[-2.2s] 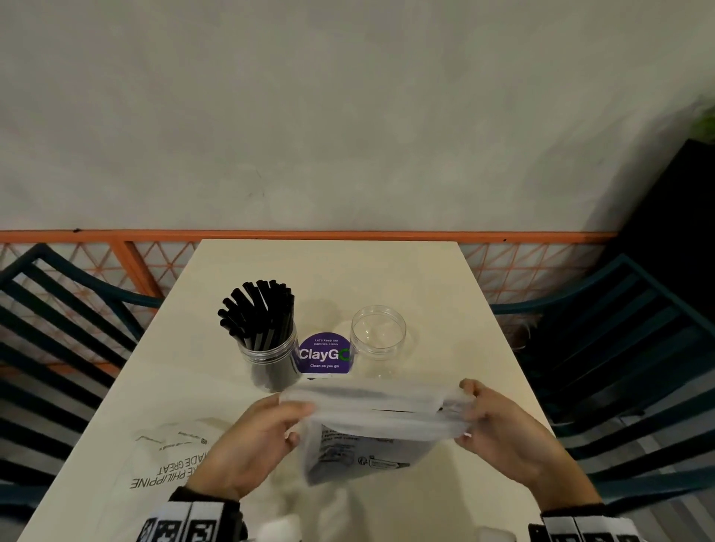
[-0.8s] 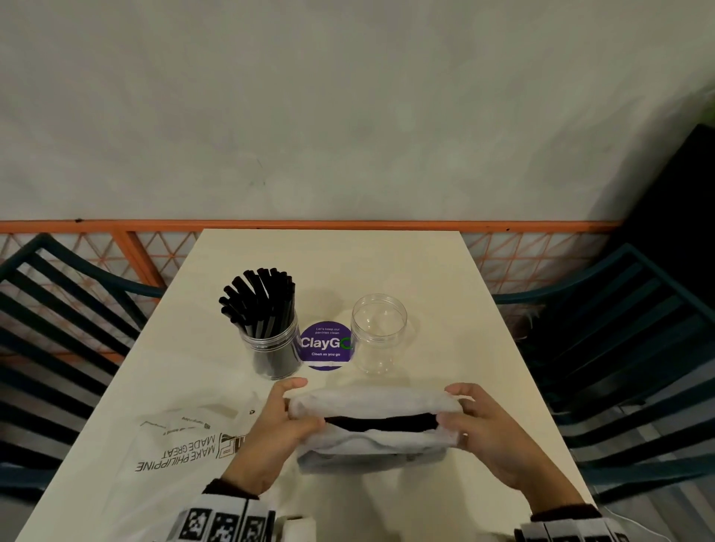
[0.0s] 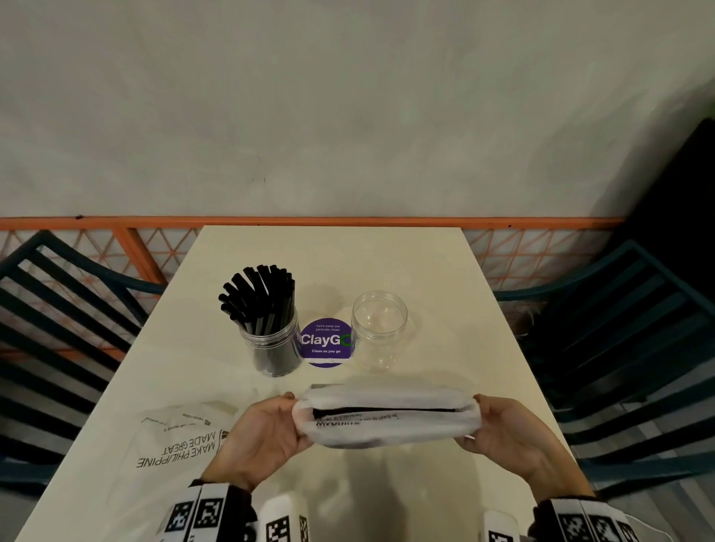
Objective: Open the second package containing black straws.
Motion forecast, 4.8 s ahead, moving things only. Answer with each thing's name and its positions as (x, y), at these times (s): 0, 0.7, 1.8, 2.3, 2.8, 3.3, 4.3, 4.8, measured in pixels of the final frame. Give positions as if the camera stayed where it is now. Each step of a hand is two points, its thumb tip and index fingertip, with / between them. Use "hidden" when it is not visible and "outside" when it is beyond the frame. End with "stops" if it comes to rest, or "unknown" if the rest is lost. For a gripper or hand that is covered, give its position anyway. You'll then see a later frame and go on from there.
frosted plastic bag with warning print: (387, 417) (389, 423) (379, 432) (379, 435) (378, 410) (388, 401) stops
bundle of thin black straws: (382, 415) (389, 419) (379, 431) (377, 429) (353, 409) (380, 403) (405, 394) (411, 396)
left hand: (312, 407)/(300, 402) (322, 417)/(315, 427) (305, 426)/(307, 408) (320, 434)/(332, 392) (336, 408)/(362, 353) (333, 391)/(344, 345) (342, 377)/(339, 382) (360, 373)/(357, 383)
right hand: (469, 416)/(473, 407) (460, 403)/(460, 401) (447, 419)/(456, 412) (435, 431)/(418, 411) (340, 426)/(332, 373) (402, 393)/(399, 381) (394, 400)/(394, 363) (399, 394)/(404, 383)

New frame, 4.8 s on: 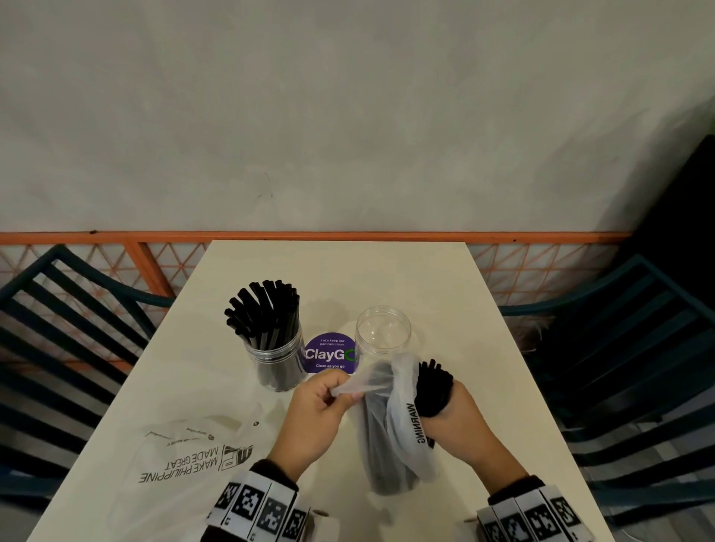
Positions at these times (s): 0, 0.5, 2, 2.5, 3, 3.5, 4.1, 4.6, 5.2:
frosted plastic bag with warning print: (391, 419) (386, 415) (375, 421) (361, 426) (350, 422) (368, 429) (369, 433) (378, 428) (379, 418)
bundle of thin black straws: (413, 413) (415, 407) (410, 407) (401, 407) (397, 415) (401, 409) (380, 397) (385, 389) (376, 369)
left hand: (362, 389)/(360, 400) (355, 397)/(356, 392) (357, 383)/(375, 384) (348, 361)/(375, 373) (354, 388)/(380, 399) (376, 444)/(362, 356) (361, 416)/(337, 381) (384, 438)/(361, 367) (387, 417)/(359, 396)
right hand: (401, 412)/(407, 400) (399, 439)/(404, 374) (391, 435)/(393, 391) (379, 437)/(378, 393) (357, 467)/(355, 404) (382, 446)/(381, 408) (392, 445)/(392, 404) (408, 431)/(429, 376) (378, 445)/(400, 393)

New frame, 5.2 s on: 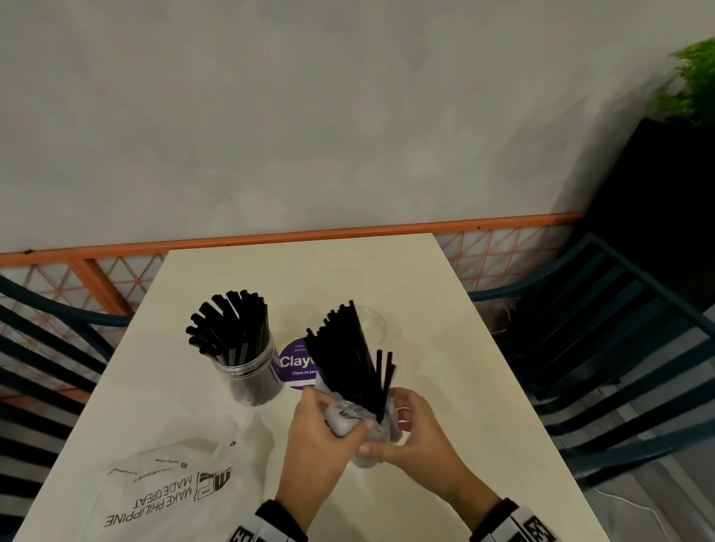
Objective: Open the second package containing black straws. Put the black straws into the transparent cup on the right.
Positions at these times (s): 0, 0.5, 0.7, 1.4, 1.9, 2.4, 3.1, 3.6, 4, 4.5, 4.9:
frosted plastic bag with warning print: (360, 425) (370, 430) (366, 446) (375, 451) (397, 444) (403, 436) (427, 379) (438, 310) (431, 272) (401, 242) (394, 258)
bundle of thin black straws: (353, 374) (371, 375) (373, 385) (370, 392) (401, 415) (398, 386) (396, 359) (396, 303) (387, 302) (370, 305) (368, 325)
left hand: (368, 422)/(338, 405) (371, 427)/(377, 425) (374, 434)/(379, 437) (417, 415)/(355, 320) (413, 357)/(423, 347) (421, 361)/(427, 349) (377, 338)/(371, 312) (393, 325)/(349, 241) (394, 338)/(362, 281) (386, 327)/(347, 291) (386, 332)/(357, 309)
right hand: (361, 454)/(379, 395) (391, 419)/(393, 399) (387, 425)/(383, 437) (401, 430)/(390, 396) (408, 435)/(410, 394) (417, 427)/(412, 404) (447, 369)/(438, 360) (453, 299)/(448, 287) (411, 285)/(407, 272) (375, 271)/(367, 263) (364, 298)/(356, 295)

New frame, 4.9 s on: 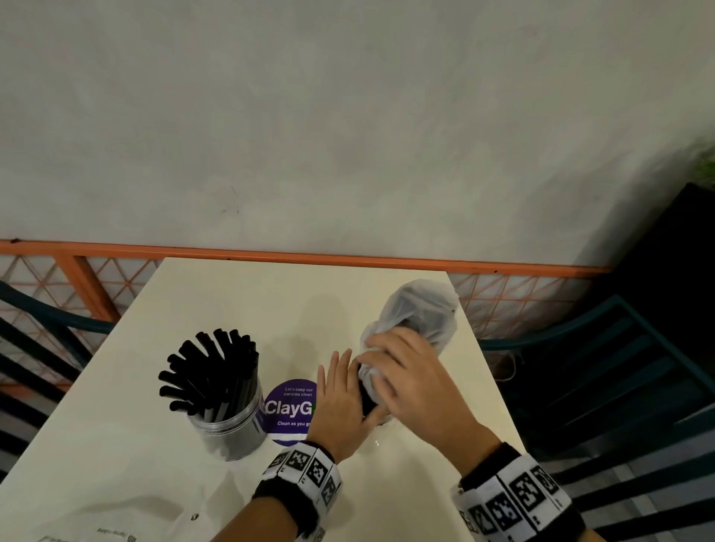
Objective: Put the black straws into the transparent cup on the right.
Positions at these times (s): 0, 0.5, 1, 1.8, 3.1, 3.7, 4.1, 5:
frosted plastic bag with warning print: (413, 322) (377, 339) (383, 287) (302, 473) outside (151, 540) (202, 534) outside
bundle of thin black straws: (371, 386) (360, 402) (374, 383) stops
left hand: (391, 399)/(359, 361) (340, 381)/(343, 356) (349, 349)/(354, 329) outside outside outside outside outside/(310, 481)
right hand: (373, 368)/(363, 360) (379, 429)/(345, 396) (451, 353)/(451, 334) outside/(374, 521) outside outside outside (403, 477)/(424, 412)

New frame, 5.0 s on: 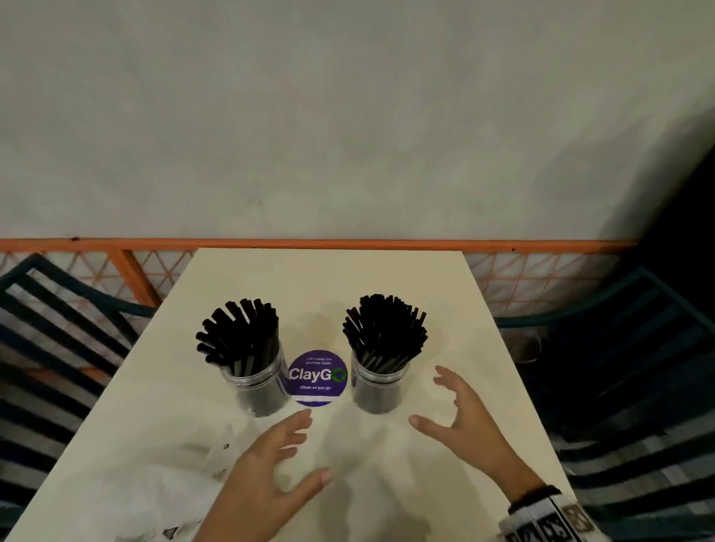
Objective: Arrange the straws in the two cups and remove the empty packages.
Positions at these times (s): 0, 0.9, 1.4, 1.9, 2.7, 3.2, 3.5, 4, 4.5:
left hand: (335, 495)/(323, 412) (408, 344)/(381, 299) (408, 374)/(382, 299) (408, 348)/(382, 312) (410, 355)/(387, 302) (409, 359)/(384, 311) (396, 367)/(353, 299) (408, 357)/(386, 303) (396, 372)/(347, 306)
right hand: (410, 421)/(430, 369) (374, 346)/(384, 307) (369, 348)/(381, 313) (363, 345)/(367, 311) (368, 355)/(386, 303) (367, 358)/(392, 303) (370, 362)/(407, 304) (365, 349)/(376, 309) (378, 378)/(423, 312)

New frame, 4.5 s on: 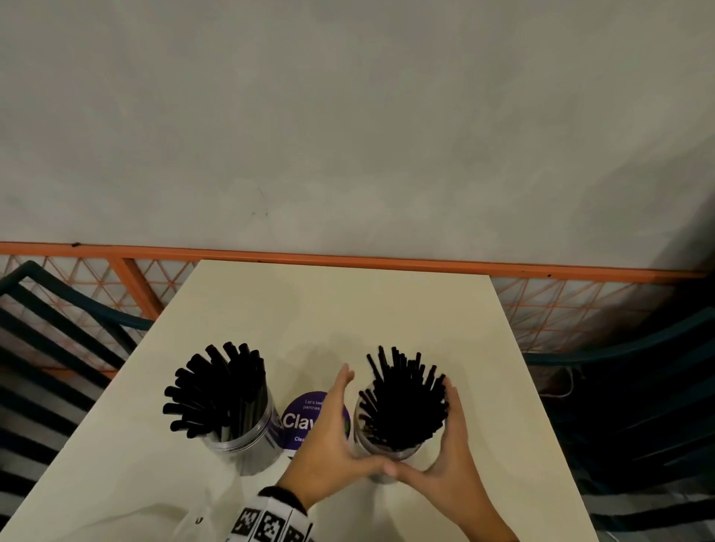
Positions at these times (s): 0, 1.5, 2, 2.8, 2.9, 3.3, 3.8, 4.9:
frosted plastic bag with warning print: (128, 530) (128, 530) (128, 530) (128, 530) (128, 530) outside outside outside
bundle of thick black straws: (221, 397) (224, 392) (232, 384) (241, 392) stops
left hand: (405, 465)/(348, 361) (222, 444)/(199, 347) (246, 418)/(220, 347) (159, 482)/(166, 383) (125, 496)/(135, 427) outside outside outside
right hand: (381, 468)/(443, 376) (193, 443)/(257, 353) (198, 417)/(224, 356) (226, 475)/(298, 402) (231, 499)/(273, 459) outside/(221, 515) outside outside

